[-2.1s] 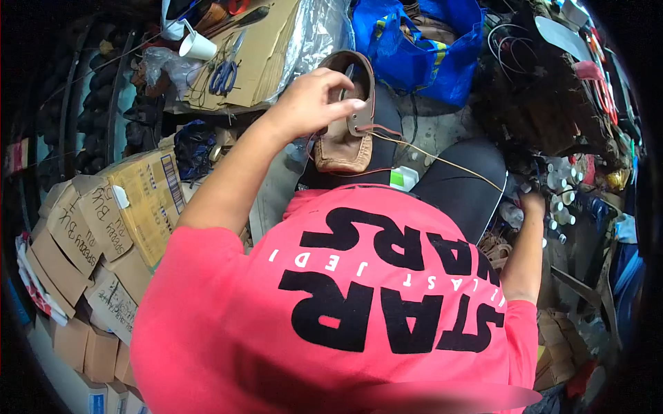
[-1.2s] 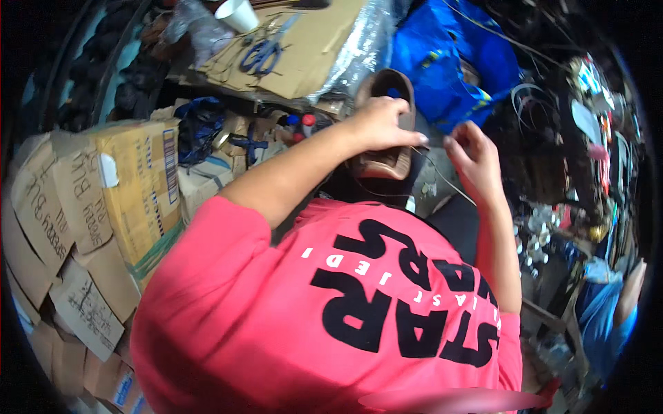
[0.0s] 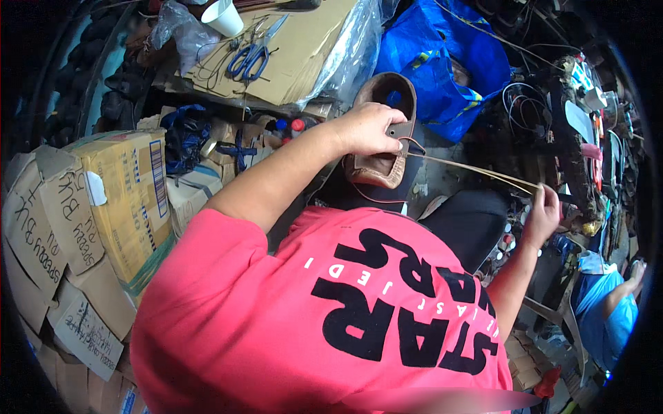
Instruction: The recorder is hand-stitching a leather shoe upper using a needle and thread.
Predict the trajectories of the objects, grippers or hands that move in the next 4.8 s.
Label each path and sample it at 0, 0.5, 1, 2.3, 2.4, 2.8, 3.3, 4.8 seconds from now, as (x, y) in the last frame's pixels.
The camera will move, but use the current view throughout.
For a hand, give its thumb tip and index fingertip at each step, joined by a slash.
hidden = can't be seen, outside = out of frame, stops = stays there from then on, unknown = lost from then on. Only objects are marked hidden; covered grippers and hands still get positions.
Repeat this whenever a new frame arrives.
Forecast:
brown leather shoe upper: (381, 132) (379, 132) (380, 135) (399, 144) (399, 144) (400, 145) (402, 144) (382, 135)
needle with tan thread: (471, 169) (494, 178) (433, 173) (423, 165) (424, 165) (427, 168) hidden hidden
left hand: (398, 149)/(400, 128) (392, 146)/(385, 132) (388, 149)/(381, 135) (409, 155)/(421, 147) (409, 154)/(421, 147) (410, 155)/(421, 148) (412, 153)/(423, 146) (370, 155)/(370, 152)
right hand: (541, 186)/(541, 184) (592, 230)/(593, 217) (474, 163)/(466, 146) (427, 167)/(422, 161) (429, 167)/(422, 161) (432, 167)/(423, 162) (432, 164)/(422, 157) (395, 162)/(401, 123)

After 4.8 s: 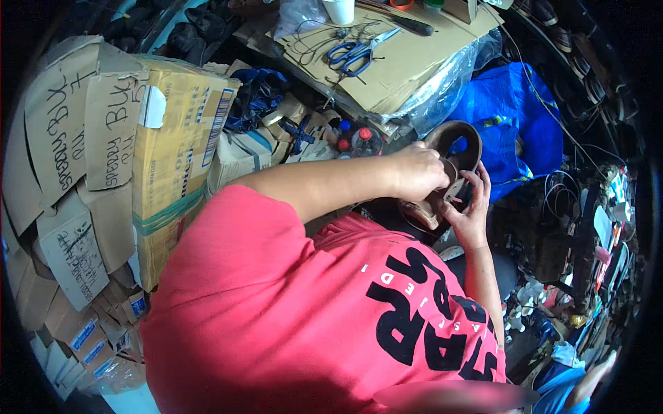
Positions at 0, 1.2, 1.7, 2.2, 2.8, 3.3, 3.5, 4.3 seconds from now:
needle with tan thread: hidden (462, 194) (459, 195) (459, 203) (471, 185) (506, 241) (493, 245) (459, 205)
left hand: (426, 190)/(428, 187) (453, 184)/(459, 183) (451, 187)/(456, 187) (458, 192)/(459, 188) (466, 185)/(469, 167) (458, 189)/(465, 167) (454, 194)/(465, 176) (440, 195)/(466, 178)
right hand: (444, 204)/(463, 172) (459, 211)/(477, 184) (463, 215)/(481, 184) (468, 210)/(472, 192) (478, 190)/(471, 186) (579, 308)/(576, 307) (559, 286)/(560, 278) (464, 213)/(465, 206)

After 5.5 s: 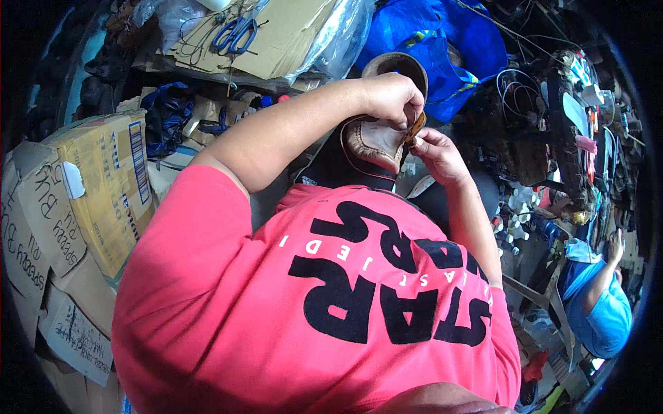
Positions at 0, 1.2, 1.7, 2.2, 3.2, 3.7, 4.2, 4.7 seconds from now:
brown leather shoe upper: (385, 119) (359, 126) (372, 121) (383, 109) stops
needle with tan thread: (409, 145) hidden (387, 106) (404, 112) (417, 137) (464, 174) (409, 132) (404, 131)
left hand: (399, 126)/(410, 118) (352, 133)/(352, 129) (345, 131)/(348, 131) (372, 75)/(369, 82) (392, 131)/(392, 106) (386, 120)/(389, 110) (384, 130)/(392, 109) (390, 131)/(399, 112)
right hand: (416, 141)/(411, 136) (371, 147)/(380, 105) (388, 142)/(401, 106) (389, 134)/(401, 96) (447, 149)/(448, 145) (555, 223)/(553, 220) (420, 143)/(417, 133) (414, 142)/(411, 134)

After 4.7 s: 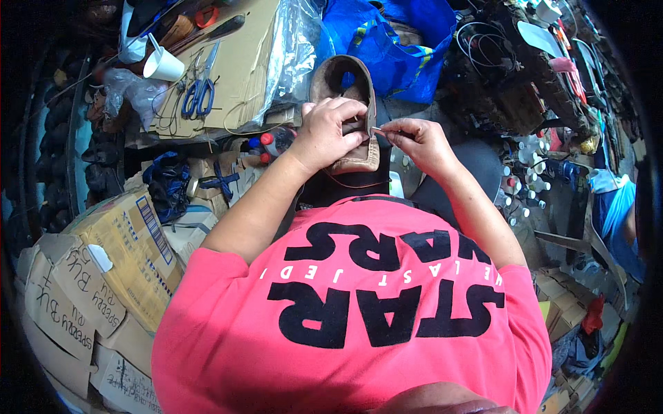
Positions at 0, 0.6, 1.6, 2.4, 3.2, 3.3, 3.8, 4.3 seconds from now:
brown leather shoe upper: (348, 116) (350, 113) (349, 115) (354, 115) (423, 127) (434, 129) (437, 144) (424, 159)
needle with tan thread: (377, 129) (384, 128) (381, 136) hidden (428, 137) (424, 147) (441, 165) (332, 92)
left hand: (362, 135)/(363, 114) (365, 139)/(367, 118) (359, 131)/(366, 123) (367, 130)/(369, 124) (408, 128)/(410, 125) (405, 144)/(406, 137) (436, 154)/(436, 152) (128, 44)/(134, 32)
right hand: (390, 136)/(386, 129) (395, 133)/(391, 127) (387, 140)/(382, 133) (374, 145)/(380, 102) (442, 152)/(457, 121) (448, 153)/(466, 126) (450, 172)/(466, 143) (445, 184)/(450, 150)

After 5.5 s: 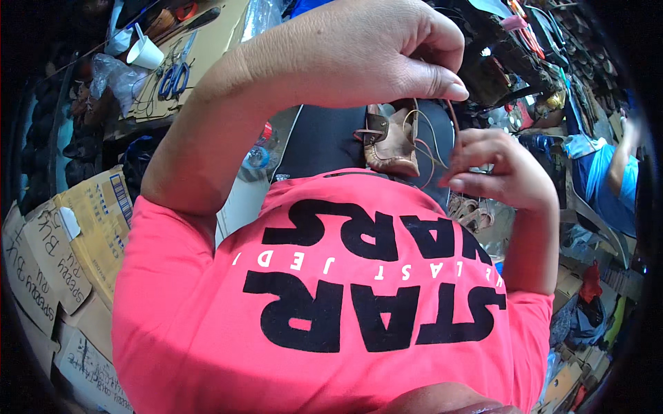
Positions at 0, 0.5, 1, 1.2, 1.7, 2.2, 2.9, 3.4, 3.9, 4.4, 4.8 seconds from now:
needle with tan thread: (435, 140) (463, 130) (340, 119) (398, 137) (409, 145) (410, 148) (449, 139) (421, 145) (378, 114) (374, 110) (437, 152)
left hand: (454, 98)/(434, 85) (441, 121)/(447, 116) (272, 96)/(273, 80) (363, 142)/(366, 128) (370, 147)/(351, 149) (342, 136)/(326, 132) (430, 153)/(447, 140) (404, 158)/(375, 138) (305, 43)/(279, 53) (310, 37)/(300, 47) (389, 204)/(377, 192)
right hand: (451, 182)/(444, 173) (482, 144)/(484, 138) (482, 195)/(485, 181) (441, 168)/(444, 156) (449, 152)/(465, 167) (468, 170)/(463, 175) (464, 151)/(436, 152) (441, 164)/(429, 158) (447, 183)/(454, 206) (453, 195)/(454, 208) (485, 182)/(461, 166)

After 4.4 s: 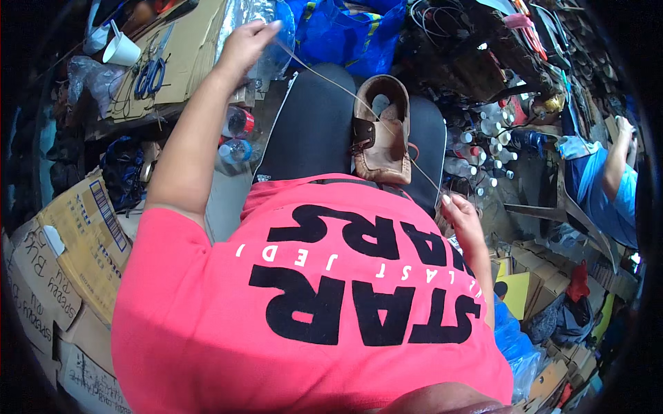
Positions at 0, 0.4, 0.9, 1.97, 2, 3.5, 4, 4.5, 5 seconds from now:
needle with tan thread: (360, 106) (427, 160) (311, 134) (329, 129) (329, 129) (329, 129) (329, 129) (300, 120) (300, 123)
blue-handled scissors: (152, 70) (152, 70) (152, 70) (152, 70) (151, 68) outside (477, 132) (452, 194) (422, 172)
left hand: (293, 27)/(282, 38) (373, 216)/(360, 199) (242, 111)/(236, 102) (206, 45)/(198, 40) (191, 45)/(182, 41) outside/(312, 3) (390, 104)/(389, 89) (376, 142)/(376, 134) (372, 149)/(368, 144)
right hand: (442, 196)/(441, 209) (477, 202)/(452, 178) (481, 365)/(429, 393) (524, 73)/(523, 60) (524, 73)/(522, 61) (377, 31)/(366, 20) (460, 145)/(452, 117) (446, 208)/(443, 175) (433, 194)/(420, 182)

